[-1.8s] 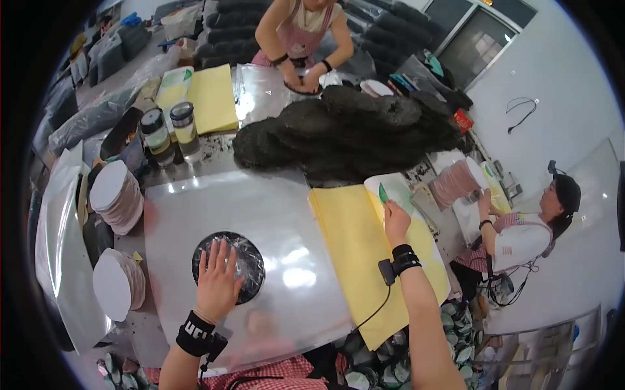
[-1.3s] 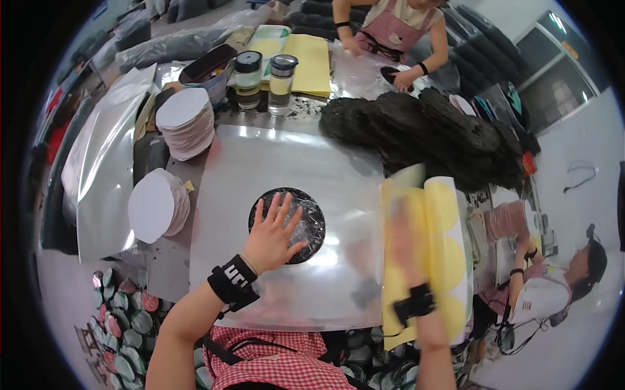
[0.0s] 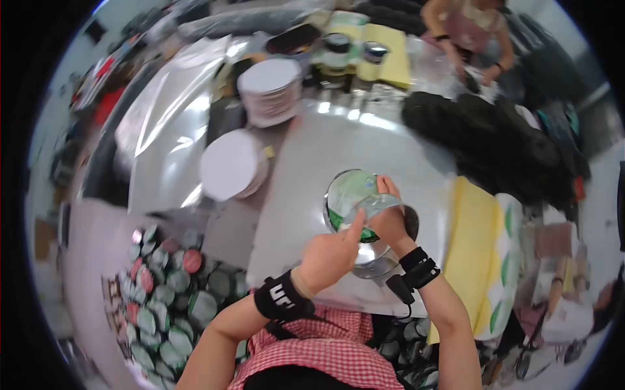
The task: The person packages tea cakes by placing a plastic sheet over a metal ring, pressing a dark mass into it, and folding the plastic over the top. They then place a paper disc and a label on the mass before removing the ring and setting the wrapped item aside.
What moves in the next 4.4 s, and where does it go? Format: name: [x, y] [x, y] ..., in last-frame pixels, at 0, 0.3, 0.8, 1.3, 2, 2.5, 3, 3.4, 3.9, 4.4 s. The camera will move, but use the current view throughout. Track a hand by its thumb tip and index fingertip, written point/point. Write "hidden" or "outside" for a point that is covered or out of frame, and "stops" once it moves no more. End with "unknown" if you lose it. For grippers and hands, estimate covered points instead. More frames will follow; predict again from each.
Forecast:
metal ring: [381, 237] [335, 243] [334, 261] [371, 197] [370, 204] stops
clear plastic sheet: hidden [332, 214] [345, 214] [356, 202] [367, 207] [367, 207] [367, 207] [372, 206] [377, 204] [382, 201]
white paper disc: hidden hidden hidden [230, 163] [257, 145] hidden hidden hidden hidden hidden
dark round tea cake: hidden hidden hidden hidden [539, 145] [392, 189] [370, 199] [373, 197] [370, 200] [370, 207]
left hand: [354, 244]/[360, 211] [300, 250]/[294, 228] [263, 268]/[261, 264] [273, 250]/[267, 242] [246, 180]/[250, 166] [374, 226]/[384, 203] [348, 214]/[367, 171] [327, 274]/[332, 250] [359, 243]/[359, 191] [374, 239]/[366, 218]
right hand: [360, 206]/[373, 179] [329, 233]/[328, 221] [349, 301]/[357, 288] [372, 252]/[381, 234] [526, 131]/[529, 145] [428, 205]/[429, 200] [379, 204]/[387, 181] [358, 219]/[368, 178] [358, 226]/[360, 193] [476, 243]/[478, 238]

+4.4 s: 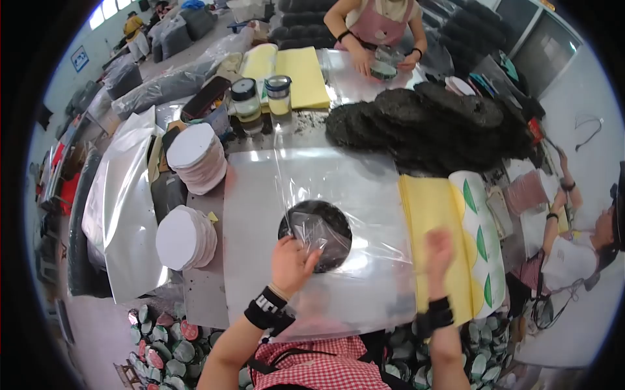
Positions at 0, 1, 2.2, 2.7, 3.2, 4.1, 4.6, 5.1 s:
metal ring: [314, 237] [314, 237] [314, 237] [314, 237] [314, 237] [311, 290] [307, 297] [318, 230]
clear plastic sheet: [327, 229] [316, 236] [316, 240] [316, 240] [316, 240] [316, 240] hidden hidden
green and white round label: hidden hidden [498, 284] [389, 231] [315, 239] [220, 356] hidden hidden
clear plastic sheet: hidden hidden hidden hidden hidden [306, 248] [319, 245] [315, 240]
left hand: [327, 270]/[314, 253] [313, 240]/[301, 221] unknown
right hand: [437, 235]/[437, 229] [348, 213]/[325, 223] [492, 296]/[491, 298] [377, 268]/[383, 254] [312, 240]/[318, 204] [270, 313]/[258, 304] [331, 328]/[331, 307] [325, 273]/[334, 249]

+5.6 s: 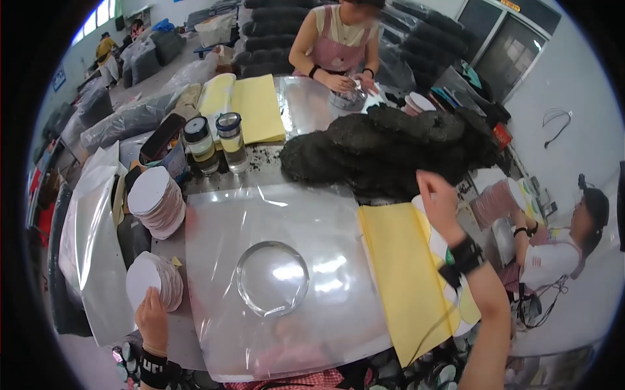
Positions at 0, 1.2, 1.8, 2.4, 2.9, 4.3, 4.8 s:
clear plastic sheet: [281, 279] [281, 279] [275, 285] [285, 277] [266, 266] [277, 294] [277, 294]
dark round tea cake: hidden [273, 277] [275, 279] [275, 291] stops
left hand: [156, 301]/[151, 288] [263, 281]/[256, 255] [277, 385]/[280, 378] [287, 319]/[271, 303] [250, 288]/[219, 258] [288, 313]/[282, 281] [286, 293]/[283, 269]
right hand: [420, 180]/[420, 176] [282, 273]/[278, 251] [283, 303]/[283, 260] [380, 288]/[382, 278] [258, 291]/[270, 262] [443, 271]/[453, 264] [453, 268]/[455, 265]

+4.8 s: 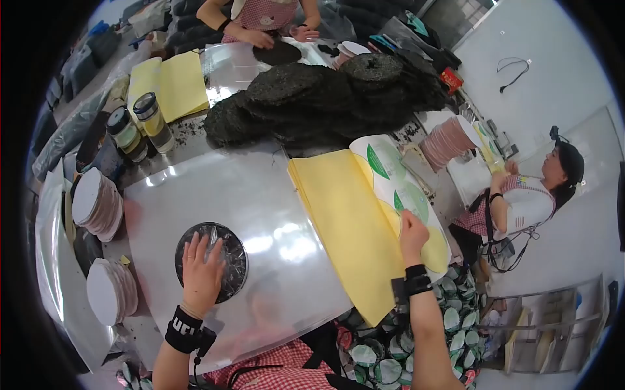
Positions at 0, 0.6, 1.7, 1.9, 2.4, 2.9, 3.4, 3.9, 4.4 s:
metal ring: [212, 263] [212, 263] [217, 310] [206, 319] [206, 349] [198, 258] stops
clear plastic sheet: [212, 262] [212, 262] [174, 287] outside hidden hidden hidden hidden hidden
dark round tea cake: [212, 262] [212, 262] [174, 287] outside hidden hidden hidden hidden hidden
green and white round label: [411, 203] [200, 271] [172, 291] outside hidden hidden hidden hidden hidden
clear plastic sheet: hidden hidden hidden [194, 268] [219, 260] [219, 254] stops
white paper disc: hidden hidden hidden hidden hidden [100, 293] [100, 292] [205, 249] [205, 252]
left hand: [225, 267]/[216, 242] [231, 278]/[221, 246] [219, 321]/[202, 295] [193, 337]/[176, 319] [188, 356]/[182, 351] [156, 329]/[144, 316] [117, 310]/[112, 302] [219, 287]/[223, 275] [215, 284]/[218, 275]
right hand: [405, 214]/[407, 211] [233, 301]/[225, 254] [203, 271]/[202, 240] [200, 333]/[190, 319] [253, 358]/[250, 341] [259, 312]/[254, 288] [285, 94]/[286, 81] [270, 111]/[272, 91] [256, 94]/[266, 85]

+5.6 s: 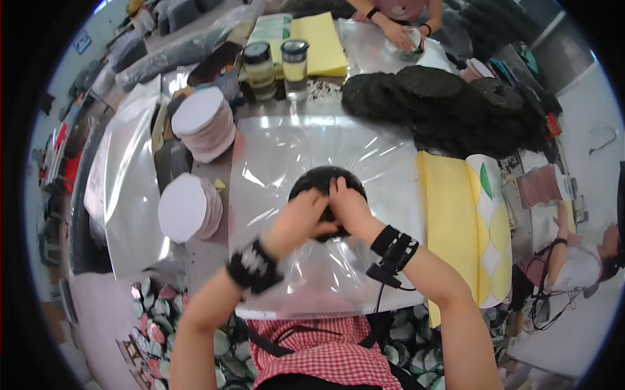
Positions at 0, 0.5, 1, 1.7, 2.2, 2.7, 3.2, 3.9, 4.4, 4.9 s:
metal ring: [328, 207] [328, 207] [328, 207] [328, 207] [328, 207] [328, 207] [328, 207] [328, 207] [328, 210] [321, 256]
clear plastic sheet: [327, 214] [324, 213] [341, 195] [315, 189] [323, 211] [322, 212] [322, 212] [322, 212] [325, 214] [223, 349]
dark round tea cake: [328, 202] [325, 211] [325, 211] [325, 211] [325, 211] [325, 211] [325, 211] [325, 211] [325, 214] [223, 349]
green and white round label: [490, 180] [490, 180] [490, 180] [490, 180] [490, 180] [490, 180] [490, 178] [324, 213] [323, 215] [223, 349]
left hand: [325, 242]/[319, 206] [307, 274]/[298, 244] [332, 233]/[318, 217] [334, 218]/[315, 189] [314, 209]/[302, 180] [333, 237]/[331, 198] [334, 235]/[331, 201] [338, 228]/[341, 200] [289, 220]/[287, 198] [289, 272]/[277, 245]
right hand: [334, 221]/[336, 183] [389, 208]/[405, 192] [382, 231]/[397, 209] [350, 166]/[342, 164] [327, 240]/[327, 230] [413, 200]/[415, 203] [503, 183]/[501, 183] [321, 232]/[335, 192] [300, 237]/[298, 201] [289, 271]/[285, 247]

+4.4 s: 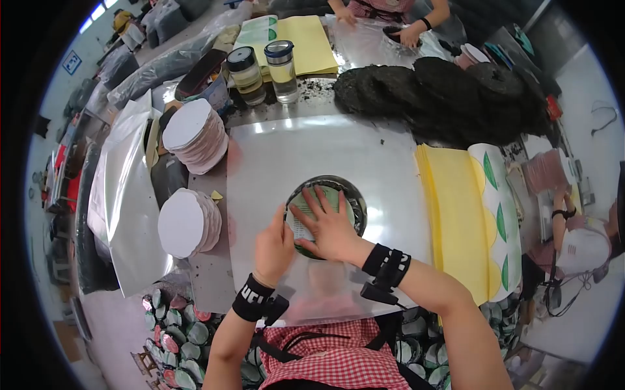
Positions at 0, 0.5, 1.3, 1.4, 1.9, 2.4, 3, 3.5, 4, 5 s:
metal ring: [326, 214] [321, 265] [322, 226] [329, 207] stops
clear plastic sheet: [323, 219] [231, 361] hidden hidden hidden hidden hidden hidden hidden hidden
dark round tea cake: [323, 219] [231, 361] hidden hidden hidden hidden hidden hidden hidden hidden
green and white round label: [321, 221] [231, 361] hidden hidden hidden hidden hidden hidden hidden hidden
clear plastic sheet: hidden [322, 226] [323, 223] [325, 218] [326, 215] [326, 215] [326, 215] [328, 223] [329, 209] [313, 200]
white paper disc: hidden hidden [178, 225] [178, 225] [180, 220] [324, 204] hidden hidden hidden hidden
dark round tea cake: hidden hidden hidden hidden hidden [417, 101] [325, 207] stops
left hand: [287, 228]/[283, 206] [290, 282]/[276, 256] [263, 303]/[266, 297] [268, 302]/[273, 290] [196, 242]/[192, 228] [321, 250]/[327, 239] [313, 230]/[315, 182] [297, 295]/[293, 284] [343, 252]/[326, 229] [315, 212]/[304, 192]
right hand: [300, 244]/[295, 207] [291, 280]/[285, 255] [339, 264]/[345, 243] [343, 255]/[347, 235] [458, 148]/[460, 136] [453, 124]/[450, 134] [329, 201]/[332, 182] [336, 232]/[332, 182] [327, 311]/[327, 287] [318, 217]/[306, 213]

